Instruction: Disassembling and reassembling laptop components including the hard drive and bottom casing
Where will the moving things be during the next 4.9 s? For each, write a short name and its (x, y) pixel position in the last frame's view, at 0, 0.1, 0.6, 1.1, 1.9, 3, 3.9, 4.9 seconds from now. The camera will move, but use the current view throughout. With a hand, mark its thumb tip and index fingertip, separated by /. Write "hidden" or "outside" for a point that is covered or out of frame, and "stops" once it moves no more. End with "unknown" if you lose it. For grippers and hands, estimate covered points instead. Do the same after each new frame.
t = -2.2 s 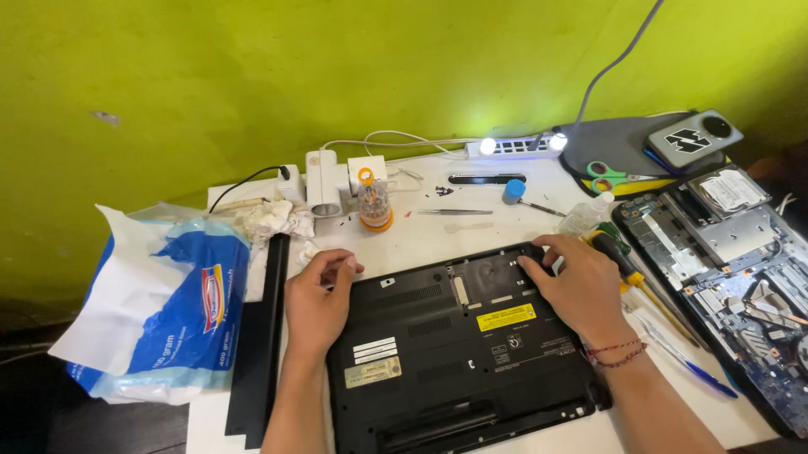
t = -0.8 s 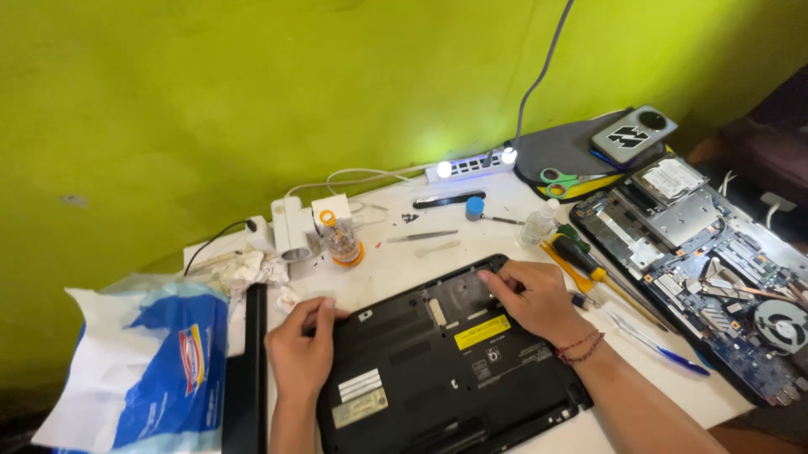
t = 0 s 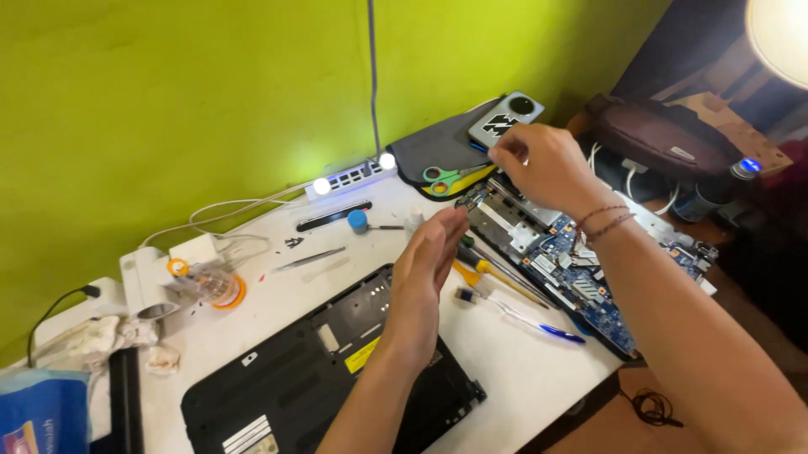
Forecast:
hard drive with white label: (529, 166) (529, 166) (535, 164) (530, 166) (534, 166) (498, 141) (228, 331) (199, 343)
left hand: (438, 230)/(457, 211) (465, 212)/(472, 198) (529, 166)/(515, 163) (530, 167)/(514, 179) (546, 155)/(514, 170) (484, 190)/(470, 170) (187, 352)/(188, 348) (179, 356)/(160, 346)
right hand: (494, 155)/(502, 150) (526, 147)/(535, 140) (546, 147)/(545, 143) (541, 154)/(540, 147) (545, 146)/(541, 143) (524, 112)/(520, 70) (258, 346)/(261, 293) (251, 334)/(252, 291)

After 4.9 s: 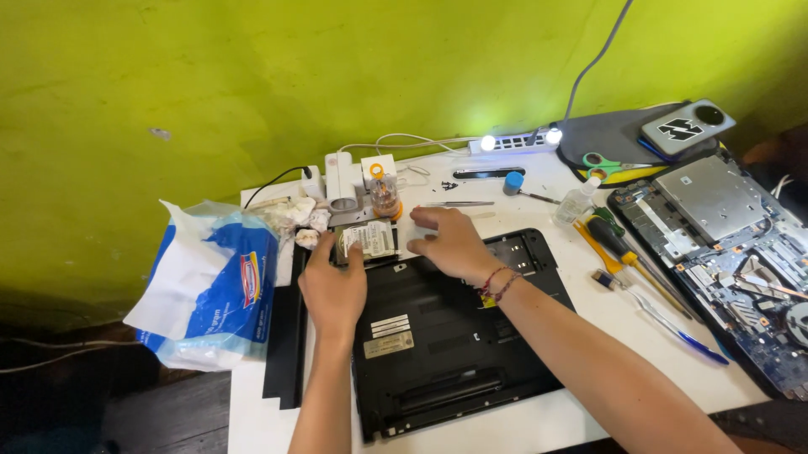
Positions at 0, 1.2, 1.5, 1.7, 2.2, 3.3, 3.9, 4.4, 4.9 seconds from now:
black laptop bottom casing: (454, 338) (466, 347) (462, 355) (467, 354) (466, 351) (512, 284) (726, 205) outside (768, 261)
left hand: (354, 245)/(335, 234) (344, 353)/(335, 325) (368, 350)/(355, 329) (360, 344)/(350, 325) (469, 292)/(454, 268) (450, 184)/(451, 189) (588, 151)/(582, 157) (707, 163)/(687, 164) (688, 165)/(653, 163)
right hand: (410, 247)/(413, 214) (543, 286)/(550, 245) (535, 298)/(535, 268) (557, 289)/(552, 265) (576, 285)/(568, 277) (672, 326)/(605, 291) outside outside outside

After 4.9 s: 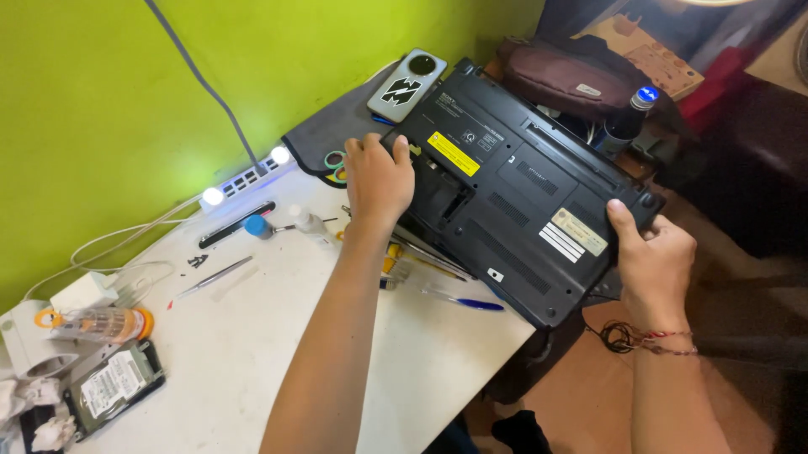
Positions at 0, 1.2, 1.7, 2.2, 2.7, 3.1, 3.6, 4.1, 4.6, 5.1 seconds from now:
black laptop bottom casing: (508, 192) (501, 205) (503, 205) (507, 207) (521, 208) (527, 204) (436, 294) (292, 434) (289, 425) (287, 421)
laptop body with motherboard: (593, 293) (593, 293) (502, 217) (506, 217) (521, 218) (527, 214) (434, 297) (282, 432) (275, 430) (270, 428)
left hand: (401, 138)/(382, 144) (394, 156)/(379, 162) (429, 135)/(398, 144) (428, 118)/(398, 140) (436, 121)/(416, 139) (425, 107)/(414, 145) (239, 254)/(269, 229) outside outside outside
right hand: (614, 203)/(621, 233) (595, 222)/(627, 219) (573, 214)/(619, 208) (605, 217)/(607, 211) (625, 219)/(638, 200) (652, 195)/(657, 175) (587, 235)/(596, 178) (340, 354)/(363, 286) (304, 346)/(316, 297) (306, 331)/(316, 290)

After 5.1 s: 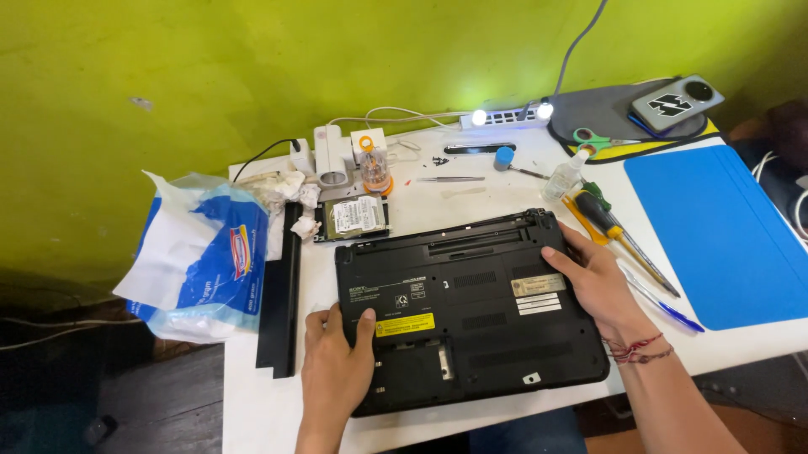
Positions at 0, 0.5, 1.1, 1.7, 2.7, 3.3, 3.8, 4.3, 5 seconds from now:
left hand: (368, 313)/(348, 309) (377, 316)/(345, 315) (351, 297)/(332, 275) (353, 293)/(335, 265) (356, 297)/(346, 265) (354, 297)/(353, 268) (353, 297)/(353, 268) (354, 297)/(349, 266) (341, 292)/(329, 265)
right hand: (544, 248)/(546, 224) (544, 252)/(545, 227) (544, 247)/(551, 224) (552, 252)/(556, 220) (543, 260)/(538, 231) (500, 271)/(510, 229) (411, 295)/(419, 242) (380, 287)/(396, 244) (349, 307)/(350, 255)

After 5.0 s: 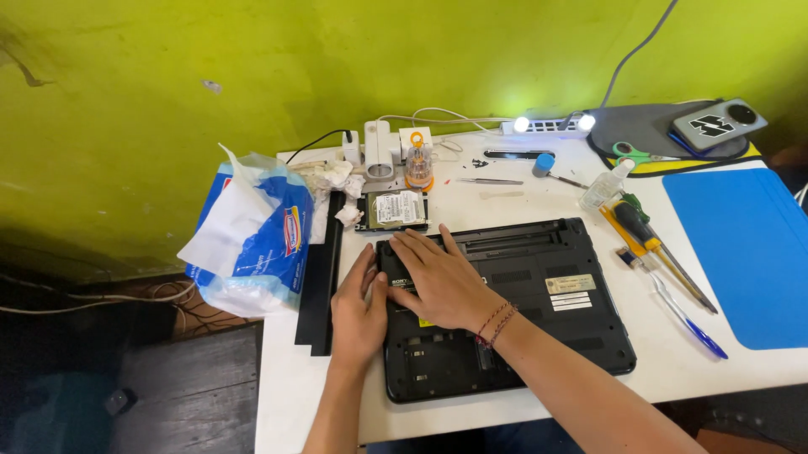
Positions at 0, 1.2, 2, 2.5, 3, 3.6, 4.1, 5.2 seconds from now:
black laptop bottom casing: (497, 310) (501, 310) (501, 312) (493, 312) (495, 310) (500, 262) (517, 280) (526, 289)
laptop body with motherboard: (497, 310) (497, 310) (497, 310) (494, 312) (496, 310) (506, 254) (521, 269) (530, 274)
left hand: (381, 277)/(370, 250) (391, 273)/(385, 246) (395, 275)/(386, 246) (400, 266)/(375, 259) (381, 268)/(361, 257) (369, 258)/(340, 224) (354, 290)/(370, 261) (495, 272)/(452, 278)
right hand: (388, 291)/(391, 242) (440, 272)/(458, 223) (536, 247)/(553, 212) (564, 239)/(586, 237) (591, 220)/(602, 228) (662, 198)/(647, 179) (739, 214)/(673, 215) (557, 263)/(577, 249)

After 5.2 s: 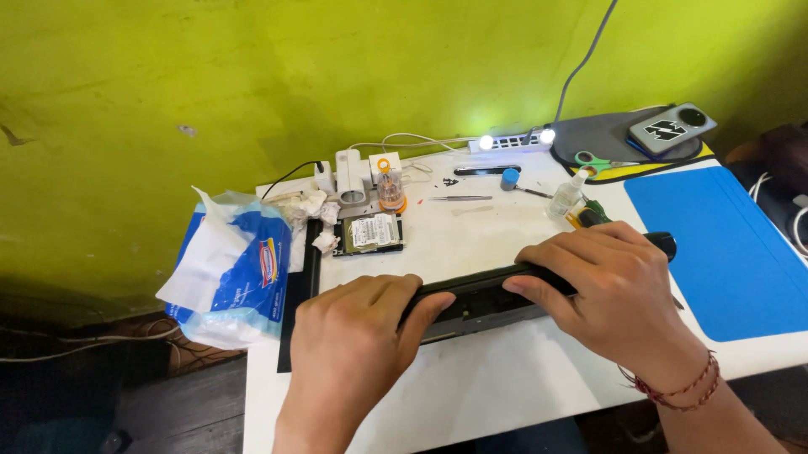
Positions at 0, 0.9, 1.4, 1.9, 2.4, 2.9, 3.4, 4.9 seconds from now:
black laptop bottom casing: (480, 306) (479, 306) (481, 287) (468, 326) (473, 338) (467, 320) stops
laptop body with motherboard: (480, 293) (479, 291) (482, 277) (469, 325) (474, 338) (467, 319) stops
left hand: (448, 293)/(409, 301) (444, 285)/(404, 302) (354, 322)/(331, 268) (353, 308)/(357, 330) (367, 308)/(359, 332) (362, 287)/(349, 313) (366, 279)/(351, 312) (430, 347)/(424, 258)
right hand: (508, 279)/(528, 264) (502, 274)/(529, 260) (661, 235)/(615, 214) (577, 273)/(578, 253) (556, 279)/(566, 264) (537, 260)/(553, 252) (538, 256)/(552, 248) (548, 262)/(554, 238)

